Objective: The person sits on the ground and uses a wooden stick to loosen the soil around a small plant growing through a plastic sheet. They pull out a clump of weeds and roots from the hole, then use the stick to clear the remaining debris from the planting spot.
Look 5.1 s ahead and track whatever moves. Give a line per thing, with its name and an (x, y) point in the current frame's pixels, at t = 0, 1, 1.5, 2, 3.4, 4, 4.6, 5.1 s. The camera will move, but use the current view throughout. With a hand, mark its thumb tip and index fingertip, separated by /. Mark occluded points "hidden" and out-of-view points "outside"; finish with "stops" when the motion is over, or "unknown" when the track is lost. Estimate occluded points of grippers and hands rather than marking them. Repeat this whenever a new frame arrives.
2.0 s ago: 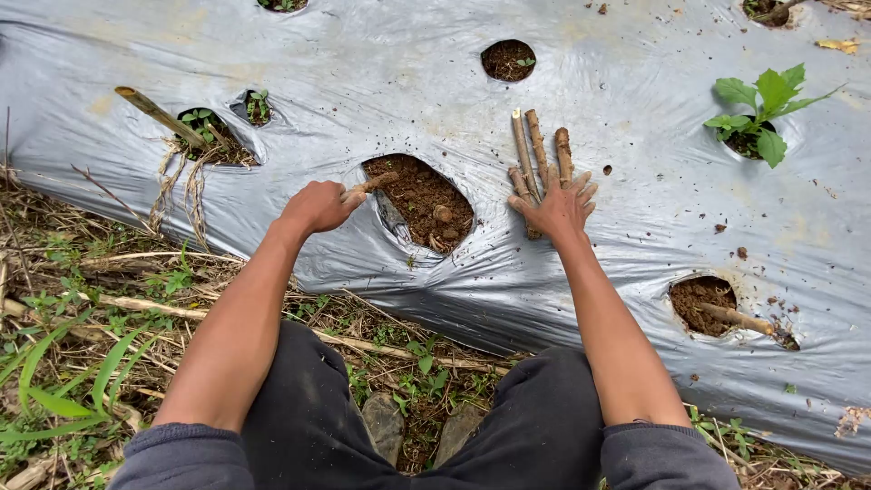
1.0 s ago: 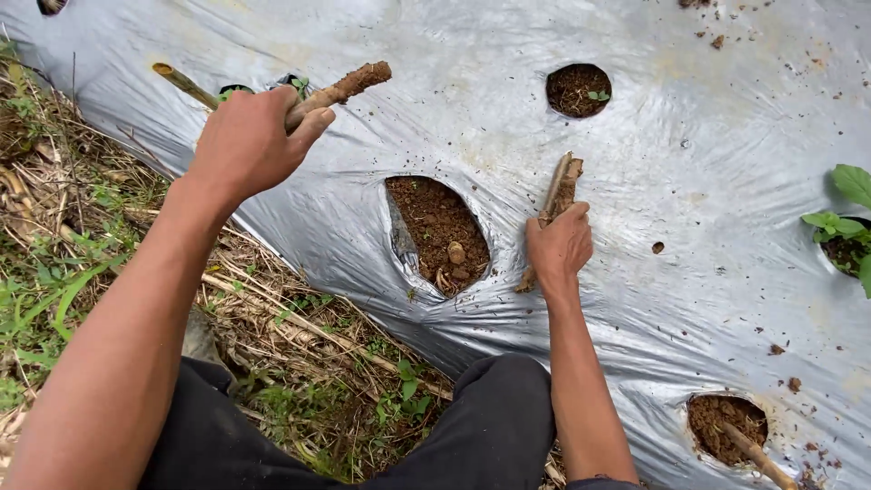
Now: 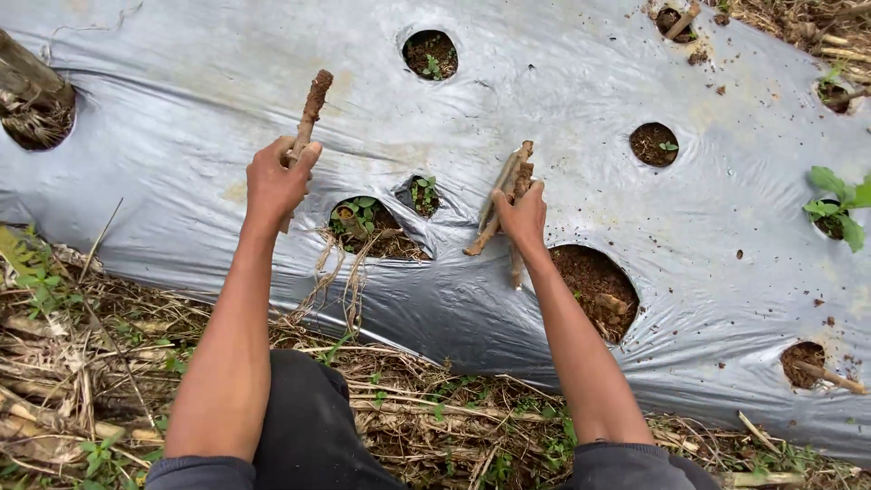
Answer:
muddy-tipped wooden stick: (302, 139) (285, 135) (299, 177) (318, 174) (333, 173) (337, 174) stops
left hand: (314, 147)/(307, 159) (288, 159)/(273, 156) (309, 189)/(313, 195) (326, 185)/(326, 180) (336, 187)/(336, 179) stops
right hand: (495, 193)/(527, 185) (424, 207)/(425, 182) (440, 184)/(437, 182) (421, 201)/(422, 194) (434, 194)/(430, 192) (423, 178)/(423, 181) (410, 191)/(409, 190) (404, 188)/(403, 186)

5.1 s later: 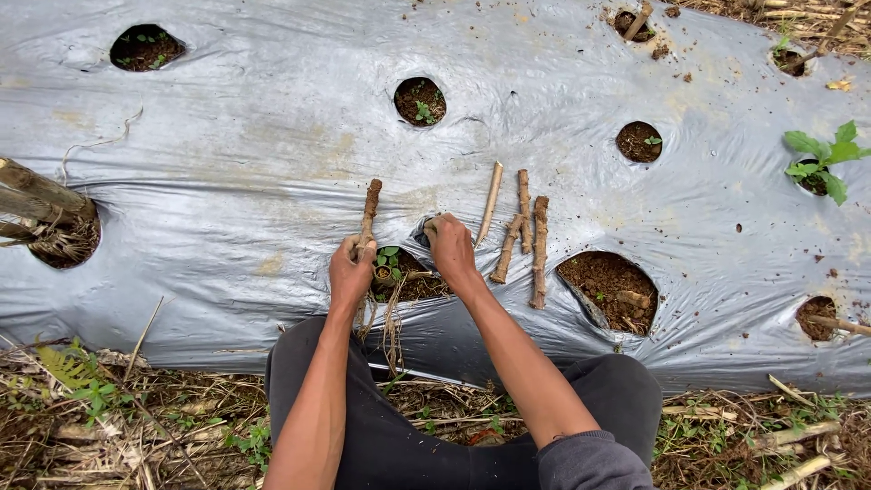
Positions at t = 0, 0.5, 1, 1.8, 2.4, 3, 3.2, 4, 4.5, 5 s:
muddy-tipped wooden stick: (366, 231) (364, 236) (345, 238) (357, 246) (349, 242) (346, 239) (330, 244) (308, 256) (316, 259) (318, 258)
dry cut stalk with roots: (385, 275) (385, 275) (385, 275) (385, 275) (381, 279) (377, 277) (373, 275) (371, 285) (400, 338) (381, 267)
left hand: (371, 248)/(367, 238) (370, 247)/(367, 240) (354, 252)/(354, 246) (363, 245)/(361, 249) (356, 245)/(356, 248) (355, 245)/(356, 245) (338, 250)/(341, 247) (320, 256)/(321, 256) (326, 256)/(327, 261) (327, 257)/(331, 258)
right hand: (426, 233)/(425, 231) (449, 252)/(443, 251) (441, 358)/(446, 344) (416, 286)/(420, 273) (380, 294)/(394, 273) (375, 287)/(384, 279) (360, 278)/(368, 275) (374, 295)/(372, 271) (385, 320)/(390, 337) (375, 273)/(374, 289)

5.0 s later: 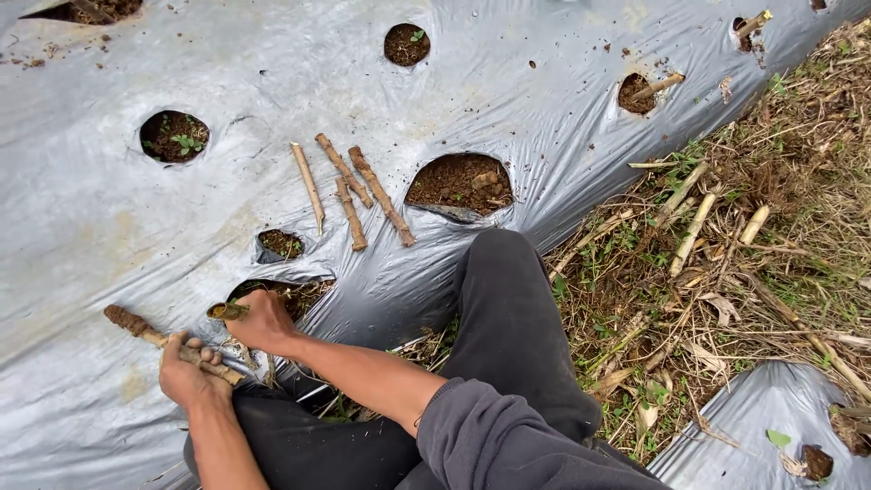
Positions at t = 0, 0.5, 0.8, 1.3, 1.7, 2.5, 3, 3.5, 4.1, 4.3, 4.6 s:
muddy-tipped wooden stick: (171, 346) (178, 341) (177, 337) (168, 326) (175, 332) (301, 392) (272, 334) (278, 366) (265, 373) (280, 361) (256, 344)
dry cut stalk with roots: (231, 312) (296, 355) (288, 340) (287, 330) (290, 334) (336, 353) stops
left hand: (182, 338)/(186, 336) (190, 334)/(192, 337) (188, 330)/(193, 330) (174, 319)/(181, 319) (182, 325)/(187, 327) (297, 390)/(314, 394) (274, 330)/(274, 350) (278, 368)/(280, 383) (263, 380)/(250, 388) (277, 369)/(270, 374) (261, 342)/(259, 357)
right hand: (232, 320)/(238, 335) (269, 346)/(293, 361) (260, 328)/(283, 345) (301, 338)/(293, 355) (271, 312)/(269, 320) (311, 328)/(317, 347) stops

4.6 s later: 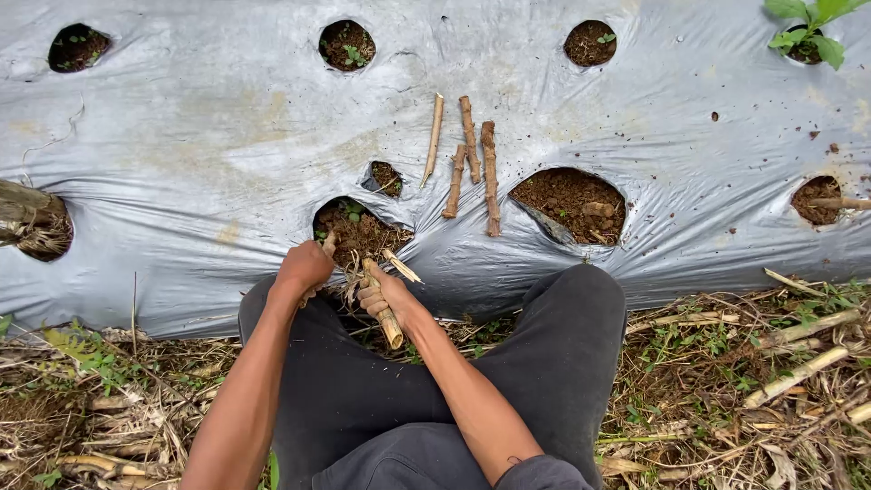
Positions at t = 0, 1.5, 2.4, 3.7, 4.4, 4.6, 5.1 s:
muddy-tipped wooden stick: (323, 255) (330, 258) (338, 277) (351, 252) (364, 267) (359, 286) (325, 277)
dry cut stalk with roots: (381, 302) (381, 310) (387, 307) (390, 315) (393, 321) (392, 312) (384, 289)
left hand: (328, 255)/(320, 266) (335, 262)/(323, 270) (333, 269)/(338, 274) (350, 261)/(344, 251) (364, 275)/(356, 270) (359, 283)/(348, 284) (319, 283)/(335, 285)
right hand: (372, 262)/(366, 281) (371, 269)/(364, 288) (374, 266)/(370, 284) (373, 276)/(369, 302) (370, 283)/(366, 302) (376, 272)/(369, 297) (391, 328)/(389, 299)

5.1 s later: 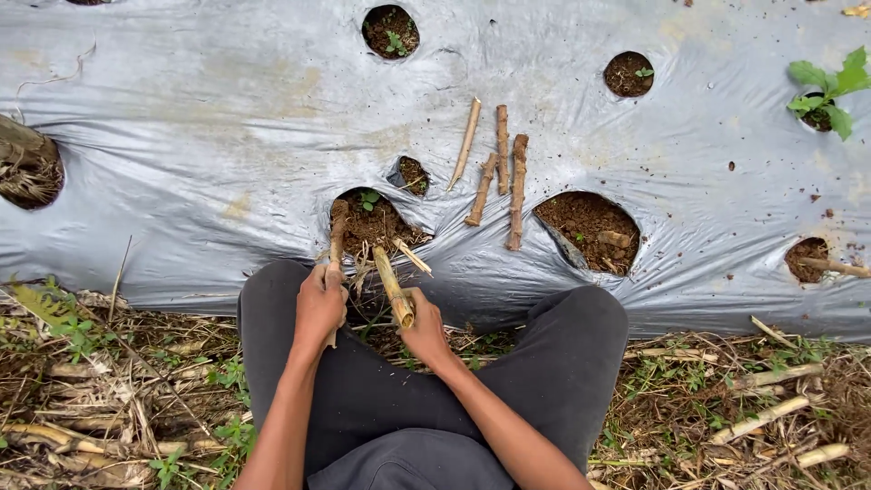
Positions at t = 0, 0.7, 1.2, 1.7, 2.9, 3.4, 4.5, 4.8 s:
muddy-tipped wooden stick: (335, 265) (327, 266) (339, 302) (346, 322) (337, 259) (339, 243) (336, 262) (334, 260)
dry cut stalk with roots: (392, 286) (380, 190) (400, 215) (426, 213) (429, 242) stops
left hand: (329, 272)/(344, 275) (320, 271)/(331, 268) (336, 304)/(351, 310) (347, 322)/(354, 337) (337, 254)/(331, 254) (340, 249)/(334, 259) (331, 269)/(330, 268) (326, 267)/(323, 257)
right hand: (395, 326)/(396, 296) (369, 168)/(369, 191) (409, 180)/(411, 208) (447, 189)/(449, 191) (456, 222)/(452, 247) (442, 233)/(437, 258) (443, 231)/(437, 253) (452, 231)/(446, 253)

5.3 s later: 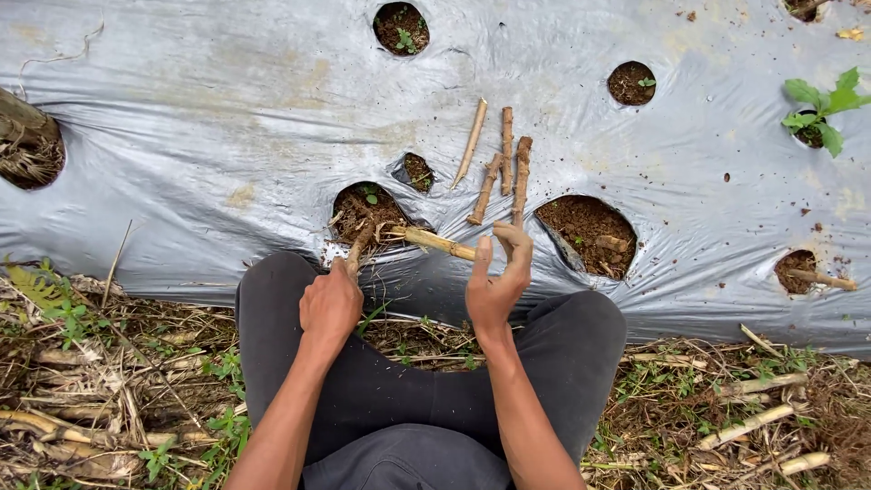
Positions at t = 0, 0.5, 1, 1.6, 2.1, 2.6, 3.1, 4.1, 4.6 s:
muddy-tipped wooden stick: (351, 263) (377, 302) (378, 306) (390, 260) (375, 274) (357, 271) (372, 292) (386, 303) (347, 246)
dry cut stalk with roots: (433, 242) (418, 242) (413, 272) (415, 271) (416, 273) (412, 265) (410, 266) (423, 260) (449, 248)
left hand: (344, 271)/(336, 257) (375, 312)/(389, 318) (374, 312)/(389, 320) (387, 258)/(381, 252) (371, 288)/(362, 276) (361, 293)/(343, 277) (370, 299)/(362, 289) (390, 307)/(379, 293) (351, 274)/(341, 251)
right hand: (484, 241)/(495, 235) (416, 259)/(430, 261) (413, 287)/(428, 277) (410, 266)/(403, 280) (416, 272)/(419, 292) (409, 276)/(419, 285) (392, 275)/(406, 282) (426, 280)/(444, 271) (457, 232)/(448, 257)

